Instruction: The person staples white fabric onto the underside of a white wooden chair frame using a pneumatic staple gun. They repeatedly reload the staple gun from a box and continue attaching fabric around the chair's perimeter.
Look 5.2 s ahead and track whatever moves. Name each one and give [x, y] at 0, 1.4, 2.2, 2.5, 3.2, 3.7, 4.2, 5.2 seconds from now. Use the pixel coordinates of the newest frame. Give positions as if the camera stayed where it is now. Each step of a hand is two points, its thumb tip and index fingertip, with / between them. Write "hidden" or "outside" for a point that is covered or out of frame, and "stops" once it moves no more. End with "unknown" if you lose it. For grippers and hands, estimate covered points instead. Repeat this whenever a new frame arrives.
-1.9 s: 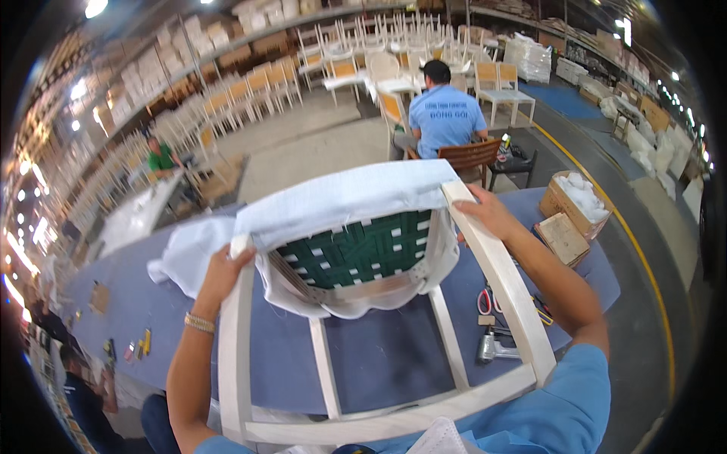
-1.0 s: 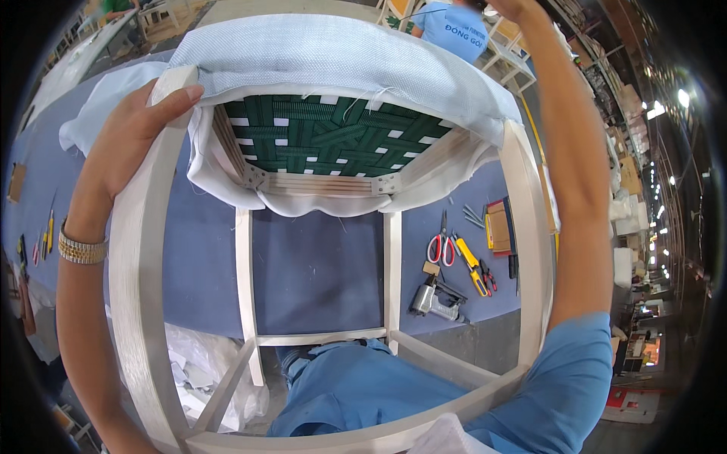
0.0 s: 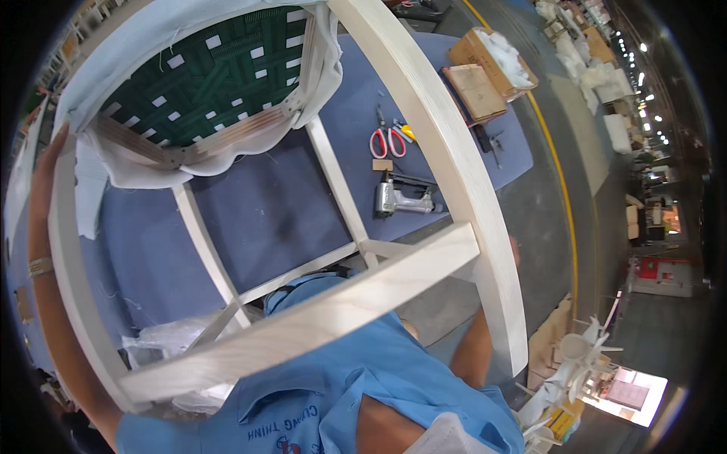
silver pneumatic staple gun: [403, 197] [422, 306] [303, 105] [296, 29] [293, 31] [262, 197] [267, 207] [267, 207]
yellow and black handled screwdriver: [443, 157] [443, 157] [443, 157] [443, 157] [443, 157] [443, 157] [443, 157] [412, 266]
white seat fabric: [153, 28] [209, 21] [205, 27] [195, 25] [195, 26] [163, 12] [170, 12] [201, 24]
left hand: [62, 136]/[72, 127] outside outside outside [261, 2]/outside outside outside outside
right hand: [493, 231]/[495, 224] [413, 307]/[417, 300] [290, 138]/[308, 101] [280, 67]/[304, 32] [280, 73]/[302, 28] [252, 208]/[256, 187] [386, 255]/[378, 252] [413, 259]/[419, 250]

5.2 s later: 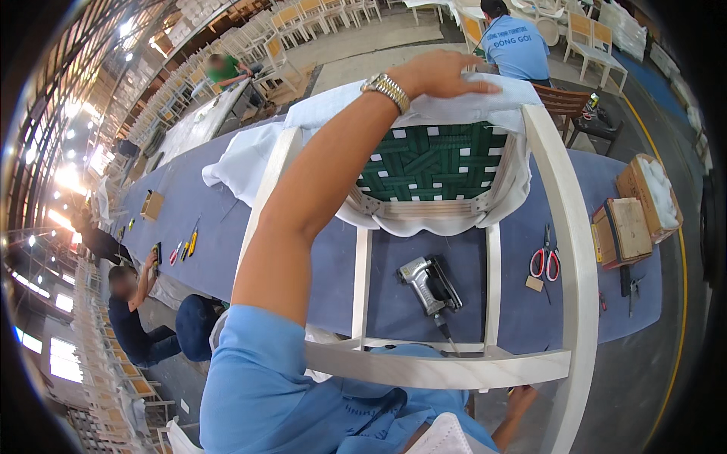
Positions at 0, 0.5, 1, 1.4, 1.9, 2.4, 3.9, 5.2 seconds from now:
yellow and black handled screwdriver: [513, 389] [471, 341] [495, 176] [494, 168] [505, 169] [494, 168] [482, 166] [447, 169]
left hand: [490, 96]/[474, 65] [484, 90]/[472, 71] [470, 126]/[469, 69] [467, 123]/[467, 69] [467, 122]/[466, 68] [465, 123]/[467, 70] [493, 125]/[476, 71] [414, 124]/[411, 72]
right hand: [517, 385]/[527, 379] [452, 354]/[465, 341] [483, 195]/[500, 177] [483, 190]/[498, 172] [492, 194]/[509, 170] [481, 184]/[495, 172] [498, 161]/[471, 181] [446, 197]/[459, 176]

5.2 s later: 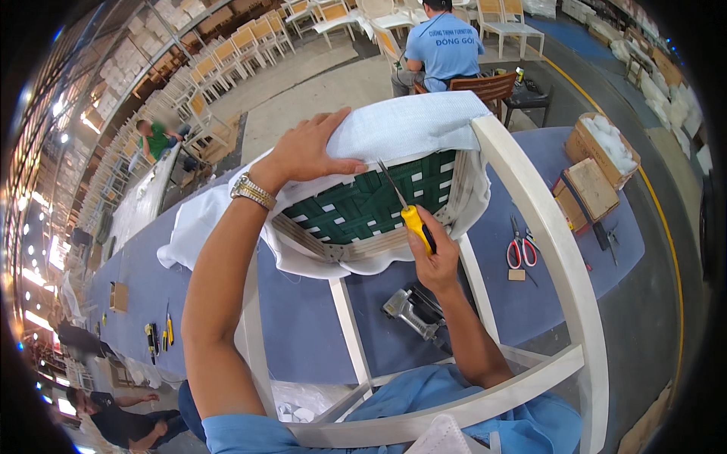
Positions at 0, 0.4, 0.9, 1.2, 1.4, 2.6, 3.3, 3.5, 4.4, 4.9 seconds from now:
yellow and black handled screwdriver: [410, 215] [392, 204] [400, 203] [390, 205] [381, 205] [363, 207] [516, 305] [504, 298] [524, 265] [524, 265]
white seat fabric: [373, 134] [373, 134] [373, 134] [373, 134] [373, 134] [373, 134] [373, 134] [373, 134] [373, 134] [357, 138]
left hand: [359, 170]/[341, 112] [354, 171]/[343, 108] [350, 170]/[343, 108] [353, 172]/[348, 109] [354, 169]/[348, 108] [368, 169]/[375, 115] [344, 170]/[363, 110] [344, 164]/[364, 108] [376, 207]/[369, 124] [397, 99]/[384, 91]
right hand: [412, 235]/[418, 210] [401, 228]/[407, 204] [407, 230]/[408, 204] [396, 228]/[402, 201] [395, 220]/[396, 193] [410, 183]/[390, 211] [530, 303]/[521, 297] [517, 297]/[506, 293] [481, 256]/[485, 247] [434, 135]/[407, 164]

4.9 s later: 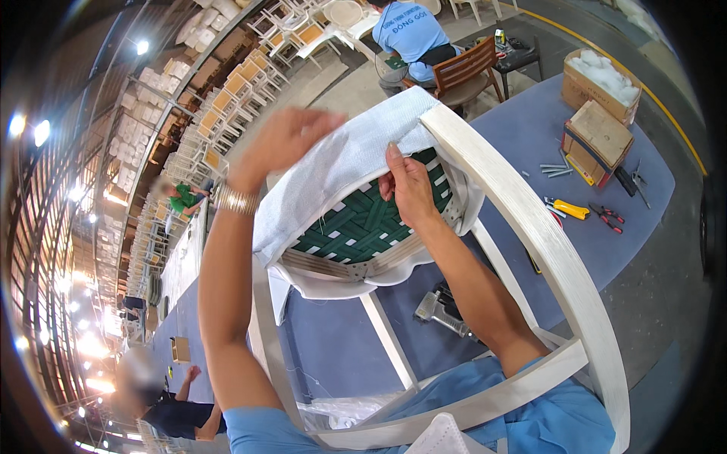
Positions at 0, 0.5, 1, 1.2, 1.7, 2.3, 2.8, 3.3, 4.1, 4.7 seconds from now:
silver pneumatic staple gun: [441, 311] [441, 311] [441, 311] [438, 306] [431, 284] [414, 190] [405, 193] [443, 184] [456, 201] [434, 178]
white seat fabric: [335, 168] [346, 166] [339, 165] [339, 165] [338, 166] [338, 163] [339, 156] [345, 163] [345, 163] [356, 158]
left hand: [341, 129]/[335, 120] [381, 106]/[379, 116] [392, 149]/[372, 102] unknown
right hand: [393, 146]/[380, 181] [394, 153]/[384, 184] [406, 203]/[402, 219] [433, 311]/[436, 295] [434, 299]/[437, 279] [410, 209]/[420, 181] [404, 220]/[413, 182] [431, 208]/[441, 180] [447, 225]/[453, 206] [425, 205]/[436, 176]

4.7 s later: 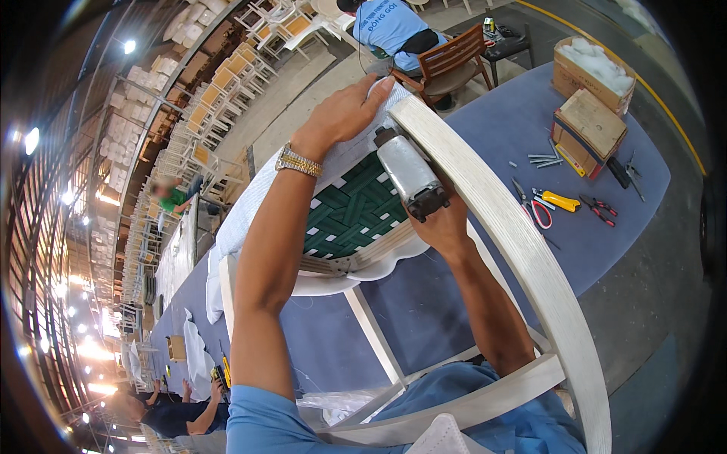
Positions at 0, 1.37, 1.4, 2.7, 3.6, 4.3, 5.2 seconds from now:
silver pneumatic staple gun: [408, 173] [406, 172] [399, 168] [354, 205] [371, 191] [334, 220] [327, 227]
white seat fabric: [329, 153] [315, 160] [315, 160] [321, 153] [309, 162] [308, 162] [312, 158]
left hand: [387, 85]/[372, 76] [327, 90]/[330, 93] [322, 94]/[324, 98] [335, 162]/[326, 107] [307, 119]/[309, 115] [325, 171]/[311, 123] [318, 174]/[312, 121]
right hand: [402, 200]/[412, 169] [403, 190]/[411, 172] [400, 186]/[407, 168] [366, 220]/[369, 197] [375, 214]/[380, 189] [351, 226]/[355, 201] [348, 236]/[348, 202]

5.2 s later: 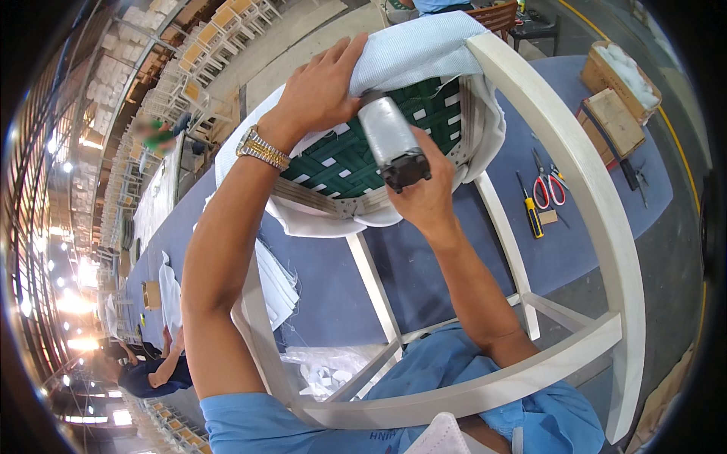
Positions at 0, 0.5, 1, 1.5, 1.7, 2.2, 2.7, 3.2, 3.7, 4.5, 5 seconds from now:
silver pneumatic staple gun: [392, 141] [414, 127] [418, 123] [379, 144] [374, 146] [368, 149] [403, 130] [372, 149] [350, 160] [387, 140] [388, 142]
white seat fabric: [352, 74] [338, 81] [348, 82] [347, 75] [350, 72] [339, 74] [346, 79] [342, 81] [343, 79] [325, 90] [336, 82]
left hand: [353, 94]/[361, 35] [345, 78]/[342, 32] [360, 82]/[345, 46] [343, 103]/[345, 42] [339, 104]/[344, 43] [346, 140]/[357, 65] [326, 58]/[323, 57] [332, 113]/[321, 54] [320, 115]/[322, 55] [290, 61]/[291, 48] [328, 115]/[311, 62]
right hand: [386, 166]/[395, 125] [401, 153]/[412, 126] [401, 154]/[407, 126] [370, 170]/[379, 137] [370, 174]/[379, 132] [369, 175]/[378, 134] [386, 163]/[393, 124] [361, 172]/[371, 144] [349, 186]/[355, 142] [370, 170]/[376, 150] [371, 178]/[376, 145]

